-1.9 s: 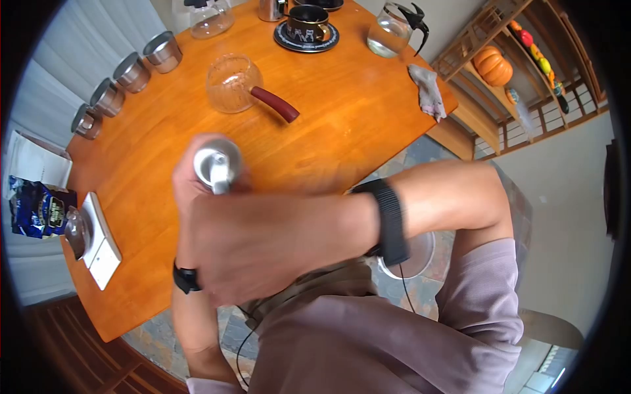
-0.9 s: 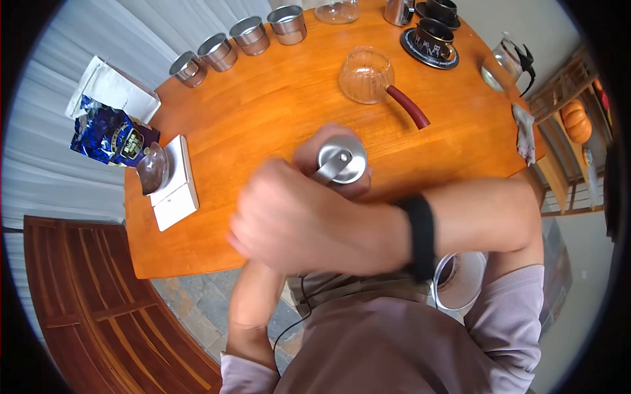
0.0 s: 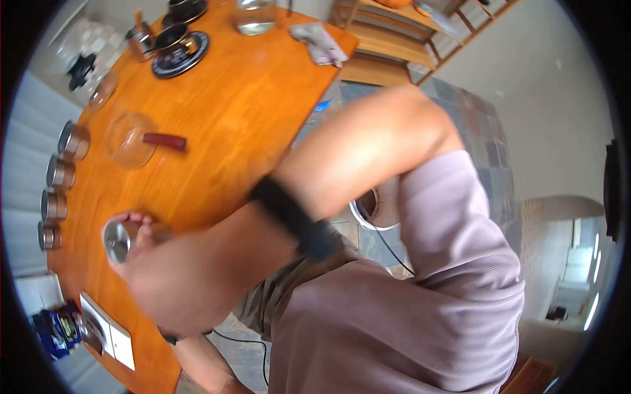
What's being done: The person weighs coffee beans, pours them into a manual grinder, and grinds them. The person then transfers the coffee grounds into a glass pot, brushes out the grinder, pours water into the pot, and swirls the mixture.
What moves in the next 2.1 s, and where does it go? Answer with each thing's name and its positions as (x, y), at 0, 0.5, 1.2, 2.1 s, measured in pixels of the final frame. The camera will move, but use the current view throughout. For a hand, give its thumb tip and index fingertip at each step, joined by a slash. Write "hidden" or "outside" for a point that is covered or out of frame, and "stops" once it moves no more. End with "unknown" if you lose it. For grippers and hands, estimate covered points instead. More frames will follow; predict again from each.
right hand: (149, 299)/(161, 271) (97, 182)/(100, 172) (79, 238)/(80, 234) (80, 225)/(83, 219)

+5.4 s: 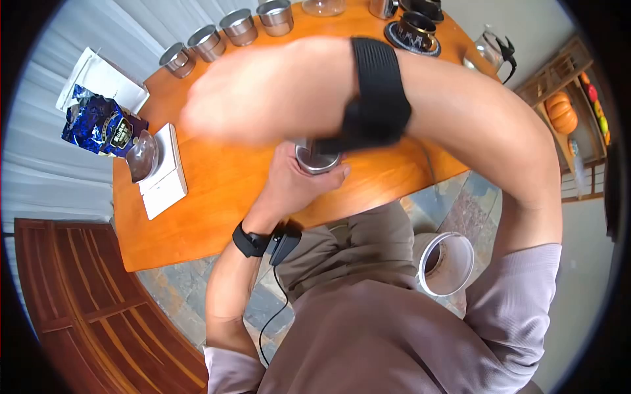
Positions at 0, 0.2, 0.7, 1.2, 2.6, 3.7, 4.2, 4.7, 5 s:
stainless steel manual coffee grinder: (317, 158) (319, 151) (322, 152) hidden (325, 147) (324, 148) (333, 147) (334, 144) (338, 143)
left hand: (341, 171)/(337, 145) (342, 170)/(335, 138) (348, 171)/(340, 142) (351, 170)/(345, 145) (353, 168)/(344, 137) (356, 170)/(346, 137) (357, 169)/(348, 141) (351, 167)/(345, 139) (355, 161)/(348, 129)
right hand: (269, 121)/(243, 113) (369, 99)/(371, 91) (322, 81)/(328, 72) (243, 178)/(243, 166) (301, 112)/(345, 110) (382, 218)/(373, 190) (348, 277)/(358, 247) (424, 305)/(413, 299) (427, 329)/(419, 323)

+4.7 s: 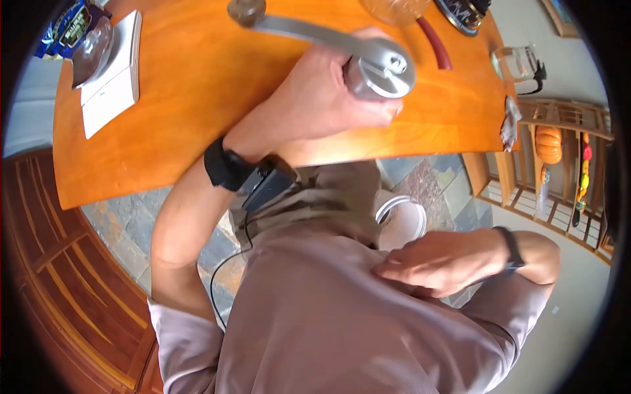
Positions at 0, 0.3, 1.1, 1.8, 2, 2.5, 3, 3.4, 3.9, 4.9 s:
stainless steel manual coffee grinder: (378, 72) (384, 74) (379, 77) (374, 80) (373, 83) (371, 83) (371, 78) (370, 75) (372, 80) (370, 92)
left hand: (390, 109)/(396, 73) (401, 104)/(404, 63) (400, 109)/(402, 65) (391, 116)/(397, 76) (392, 119)/(397, 75) (392, 116)/(398, 78) (388, 113)/(394, 72) (389, 111)/(395, 71) (391, 116)/(397, 77) (388, 125)/(393, 86)
right hand: (416, 284)/(405, 275) (401, 303)/(395, 296) (433, 298)/(419, 285) outside/(403, 393) outside/(439, 393) (455, 385)/(468, 341) unknown

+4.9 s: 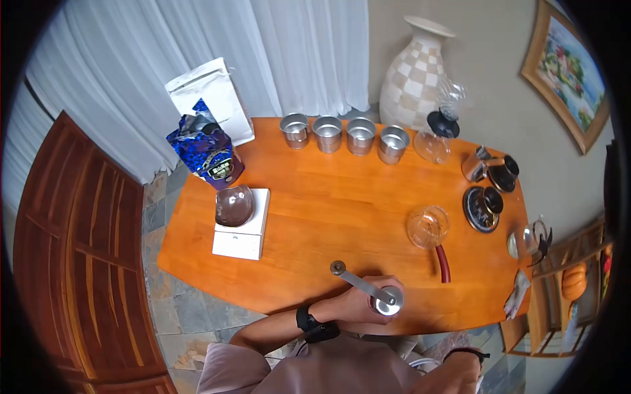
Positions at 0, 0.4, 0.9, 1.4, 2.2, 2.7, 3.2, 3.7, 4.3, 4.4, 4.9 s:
left hand: (391, 318)/(399, 299) (392, 314)/(400, 294) (391, 314)/(398, 296) (392, 313)/(397, 294) (391, 315)/(398, 296) (390, 317)/(398, 298) (393, 311)/(399, 291) (393, 309)/(397, 289) (387, 306)/(390, 284) (390, 308)/(394, 287) (386, 304)/(388, 285)
right hand: outside outside outside outside (450, 238)/(396, 243) (345, 267)/(342, 255) (378, 353)/(402, 350) (398, 277)/(410, 264) (369, 287)/(387, 278) (405, 283)/(423, 282) (359, 305)/(370, 294)

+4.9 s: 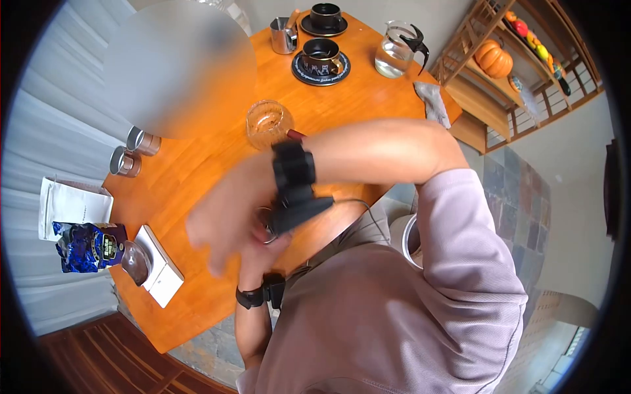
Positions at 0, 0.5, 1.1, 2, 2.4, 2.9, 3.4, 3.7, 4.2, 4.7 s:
stainless steel manual coffee grinder: (263, 225) (264, 224) (265, 222) (264, 223) (263, 224) (261, 225) (239, 227) (266, 191) (247, 203) (251, 211)
left hand: (290, 226)/(275, 209) (293, 227)/(279, 210) (292, 226)/(279, 205) (295, 226)/(279, 204) (276, 230)/(266, 204) (283, 231)/(262, 203) (252, 225)/(234, 206) (279, 195)/(256, 177) (290, 239)/(276, 234) unknown
right hand: (228, 264)/(242, 241) (317, 291)/(323, 261) (313, 285)/(328, 254) (345, 229)/(340, 218) (239, 278)/(231, 268) (301, 204)/(314, 182) (259, 247)/(237, 230) (266, 236)/(252, 223) (250, 228)/(240, 203) (250, 237)/(235, 208)

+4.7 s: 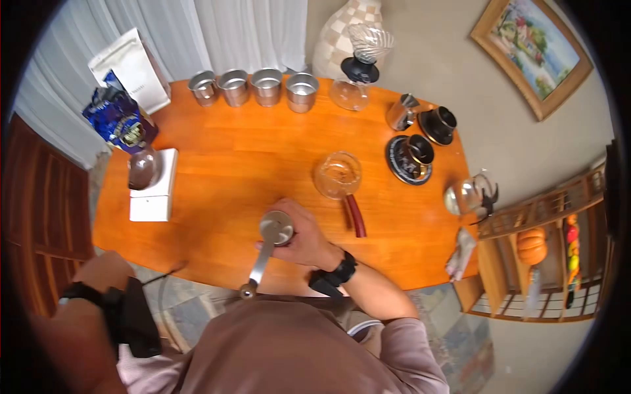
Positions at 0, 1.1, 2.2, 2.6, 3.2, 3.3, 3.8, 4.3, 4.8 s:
stainless steel manual coffee grinder: (276, 229) (279, 233) (278, 229) (276, 230) (284, 228) (289, 222) (277, 246) (266, 270) (291, 224)
right hand: (258, 246)/(267, 216) (262, 245)/(267, 214) (259, 247)/(267, 213) (262, 245)/(267, 216) (271, 244)/(276, 227) (271, 237)/(279, 221) (282, 251)/(286, 240) (263, 277)/(262, 260) (271, 243)/(279, 225)

